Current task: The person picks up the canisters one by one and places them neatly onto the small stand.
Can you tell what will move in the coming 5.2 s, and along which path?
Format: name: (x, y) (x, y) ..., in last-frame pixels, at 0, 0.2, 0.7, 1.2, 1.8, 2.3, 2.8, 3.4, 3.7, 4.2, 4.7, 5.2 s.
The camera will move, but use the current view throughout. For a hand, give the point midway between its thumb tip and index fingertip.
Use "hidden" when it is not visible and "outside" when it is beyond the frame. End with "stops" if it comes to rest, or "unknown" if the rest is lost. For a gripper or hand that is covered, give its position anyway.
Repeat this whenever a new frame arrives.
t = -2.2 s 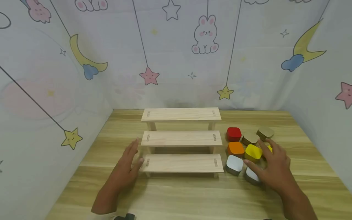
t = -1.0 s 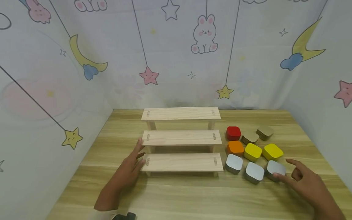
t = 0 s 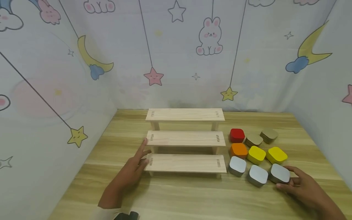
silver square canister: (279, 174) (280, 174) (284, 176) (284, 166) (258, 146) (226, 136) (200, 118) (173, 108) (166, 107) (161, 108) stops
right hand: (274, 172) (274, 173) (278, 174) (276, 166) (252, 147) (221, 139) (196, 121) (170, 111) (164, 109) (159, 111) stops

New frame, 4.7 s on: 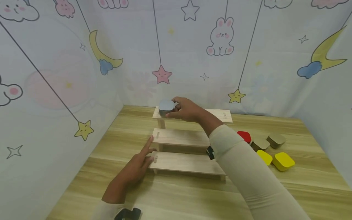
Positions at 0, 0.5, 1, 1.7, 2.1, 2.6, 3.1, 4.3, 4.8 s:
right hand: (165, 110) (165, 110) (166, 110) (187, 109) (202, 115) (221, 129) (239, 151) (258, 172) (257, 176)

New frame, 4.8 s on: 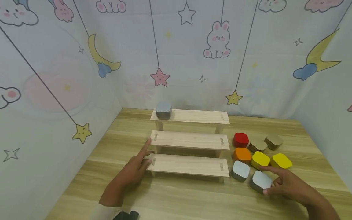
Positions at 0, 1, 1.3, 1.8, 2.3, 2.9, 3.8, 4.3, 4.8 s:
silver square canister: (261, 182) (261, 181) (262, 180) (266, 178) (266, 168) (255, 147) (226, 122) (212, 113) (201, 112)
right hand: (254, 177) (256, 181) (257, 180) (261, 177) (260, 169) (248, 150) (221, 123) (206, 117) (195, 118)

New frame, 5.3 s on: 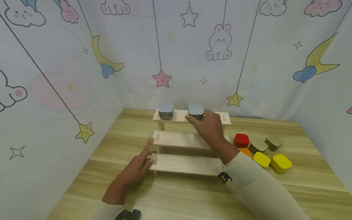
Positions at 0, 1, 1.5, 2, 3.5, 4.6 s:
right hand: (189, 119) (187, 120) (187, 121) (196, 119) (232, 139) (244, 152)

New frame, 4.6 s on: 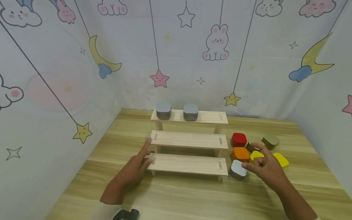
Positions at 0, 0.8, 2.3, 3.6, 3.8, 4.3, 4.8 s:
silver square canister: (239, 170) (239, 170) (239, 170) (248, 154) (248, 152) (245, 137) (232, 129)
right hand: (241, 151) (238, 165) (235, 172) (246, 157) (247, 154) (244, 138) (231, 127)

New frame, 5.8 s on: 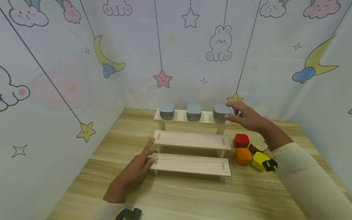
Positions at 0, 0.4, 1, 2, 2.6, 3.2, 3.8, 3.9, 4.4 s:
right hand: (221, 110) (219, 111) (218, 112) (232, 121) (250, 138) (263, 147) (272, 149) (274, 149) (280, 151)

